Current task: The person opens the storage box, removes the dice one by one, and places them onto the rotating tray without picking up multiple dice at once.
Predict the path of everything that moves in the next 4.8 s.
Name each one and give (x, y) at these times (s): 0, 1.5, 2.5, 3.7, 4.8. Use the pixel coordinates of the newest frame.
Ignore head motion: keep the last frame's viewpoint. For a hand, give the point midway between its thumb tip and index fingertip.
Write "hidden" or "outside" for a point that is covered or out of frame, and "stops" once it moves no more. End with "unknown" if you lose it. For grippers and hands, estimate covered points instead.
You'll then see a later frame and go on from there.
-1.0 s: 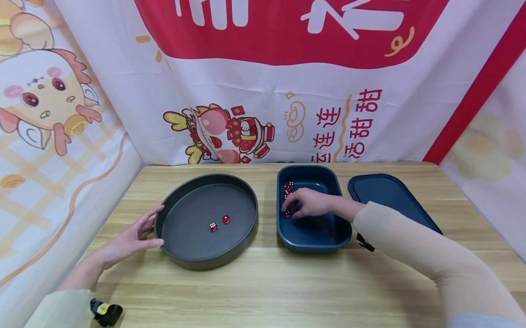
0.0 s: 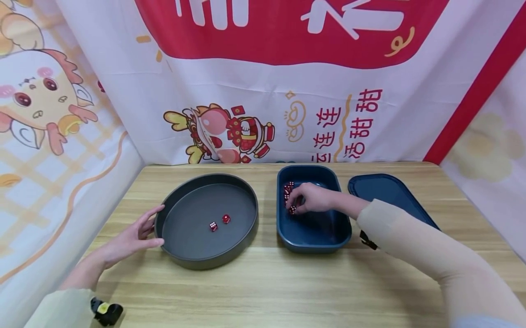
red die with white dots: (292, 210) (240, 197) (219, 208) (222, 211) (222, 211)
right hand: (286, 210) (233, 199) (214, 207) (261, 197) (289, 201)

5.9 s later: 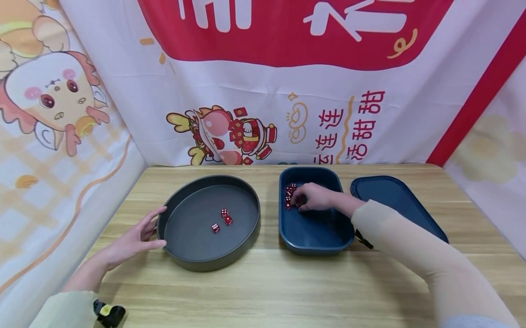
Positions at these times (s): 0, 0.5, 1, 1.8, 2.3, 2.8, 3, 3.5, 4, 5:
red die with white dots: (297, 205) (299, 205) (295, 195) (250, 197) (228, 203) (212, 211) (214, 219) stops
right hand: (291, 207) (294, 205) (291, 193) (244, 198) (221, 204) (207, 211) (206, 211) (217, 206) (242, 203) (288, 200)

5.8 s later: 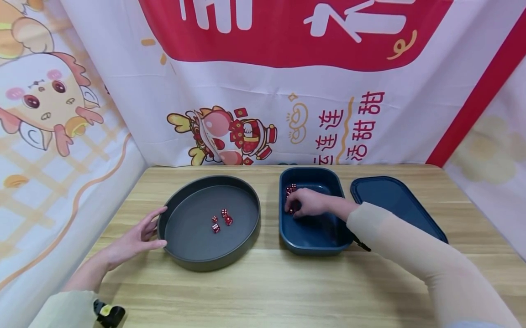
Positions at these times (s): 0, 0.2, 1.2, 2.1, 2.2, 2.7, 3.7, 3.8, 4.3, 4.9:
red die with white dots: (291, 211) (292, 213) (279, 188) (242, 201) (237, 205) (231, 210) (232, 214) stops
right hand: (285, 213) (286, 214) (272, 191) (236, 204) (231, 207) (226, 211) (245, 205) (250, 205) (281, 200) (299, 196)

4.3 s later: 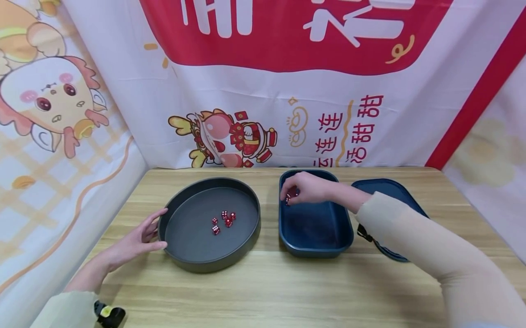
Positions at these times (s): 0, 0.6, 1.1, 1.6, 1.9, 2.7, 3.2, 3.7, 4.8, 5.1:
red die with white dots: hidden (295, 197) (295, 197) (298, 205) (299, 202) (281, 183) (252, 192) (227, 201) (203, 227) (204, 227)
right hand: (280, 202) (298, 197) (292, 199) (293, 205) (294, 202) (275, 185) (247, 195) (221, 204) (199, 221) (204, 210)

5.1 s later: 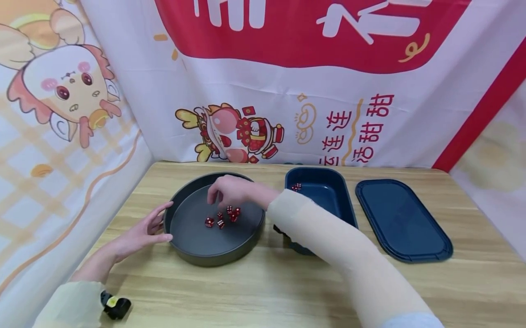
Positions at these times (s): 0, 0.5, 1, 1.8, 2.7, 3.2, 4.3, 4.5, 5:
red die with white dots: (293, 199) (293, 199) (293, 199) (293, 199) (298, 202) (299, 203) (273, 186) (261, 188) (241, 195)
right hand: (211, 206) (238, 193) (271, 189) (294, 199) (291, 204) (294, 203) (266, 188) (256, 189) (235, 196)

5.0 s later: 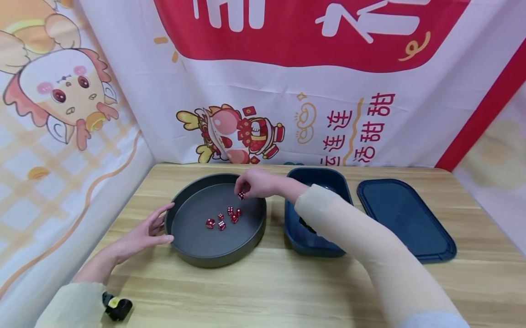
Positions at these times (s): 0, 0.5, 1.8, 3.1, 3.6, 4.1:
red die with white dots: (242, 195) (237, 202) (232, 203) stops
red die with white dots: hidden hidden hidden (302, 201) (302, 196) (298, 189)
right hand: (236, 196) (232, 202) (279, 192) (295, 204) (296, 198) (292, 190)

